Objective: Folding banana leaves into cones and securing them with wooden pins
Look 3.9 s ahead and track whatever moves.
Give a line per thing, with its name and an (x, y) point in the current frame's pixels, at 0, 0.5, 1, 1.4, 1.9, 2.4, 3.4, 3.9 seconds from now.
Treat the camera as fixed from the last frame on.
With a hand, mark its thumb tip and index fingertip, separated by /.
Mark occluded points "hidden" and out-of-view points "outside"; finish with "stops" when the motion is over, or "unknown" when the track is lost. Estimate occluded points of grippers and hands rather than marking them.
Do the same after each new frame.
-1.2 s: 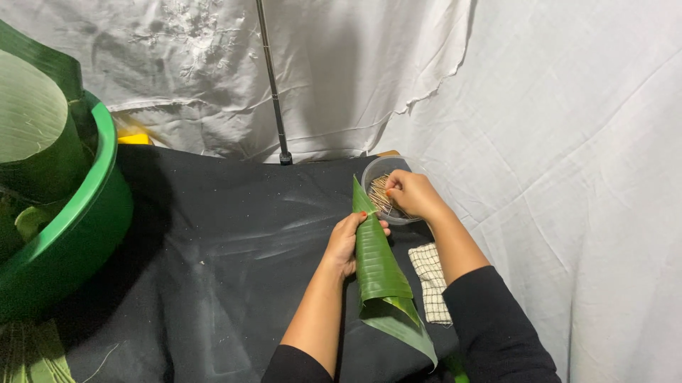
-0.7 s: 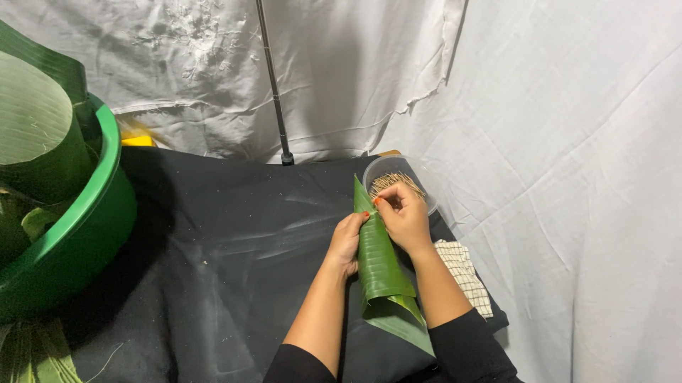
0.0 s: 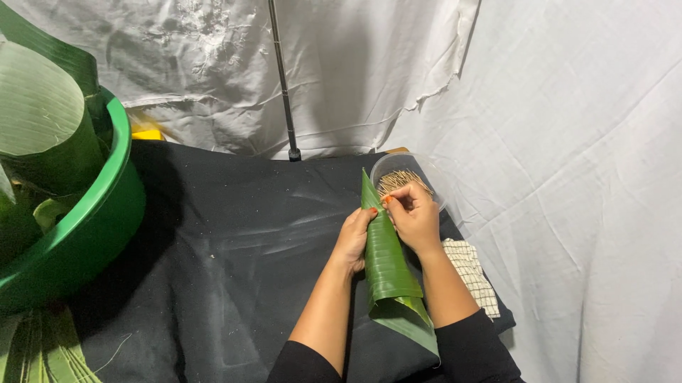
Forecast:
right hand: (391, 198)/(393, 196) (384, 200)/(385, 199) (382, 202)/(382, 200) (380, 203)/(379, 201) (387, 200)/(388, 198) stops

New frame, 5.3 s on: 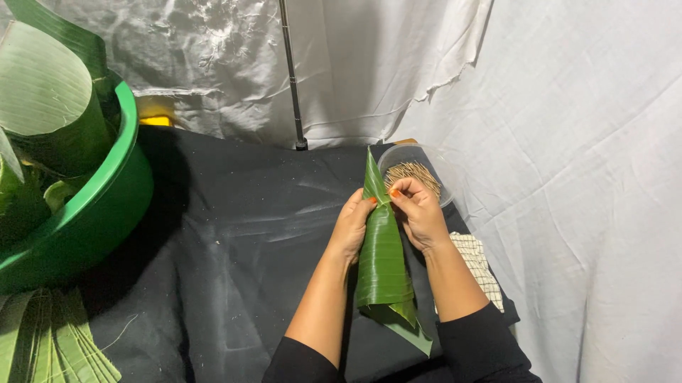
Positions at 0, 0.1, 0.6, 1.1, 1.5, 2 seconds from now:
banana leaf cone: (383, 255) (382, 256) (383, 255) (385, 259) (390, 274) (393, 267)
thin wooden pin: (385, 203) (384, 203) (384, 202) (382, 208) (397, 226) (409, 224)
left hand: (374, 202)/(378, 198) (373, 201)/(378, 198) (372, 203)/(378, 196) (402, 225)/(394, 199) (415, 252)/(416, 224) (403, 276)/(412, 242)
right hand: (389, 194)/(393, 191) (390, 192)/(392, 189) (390, 191)/(392, 188) (401, 191)/(397, 193) (396, 197)/(388, 187) (415, 186)/(407, 185)

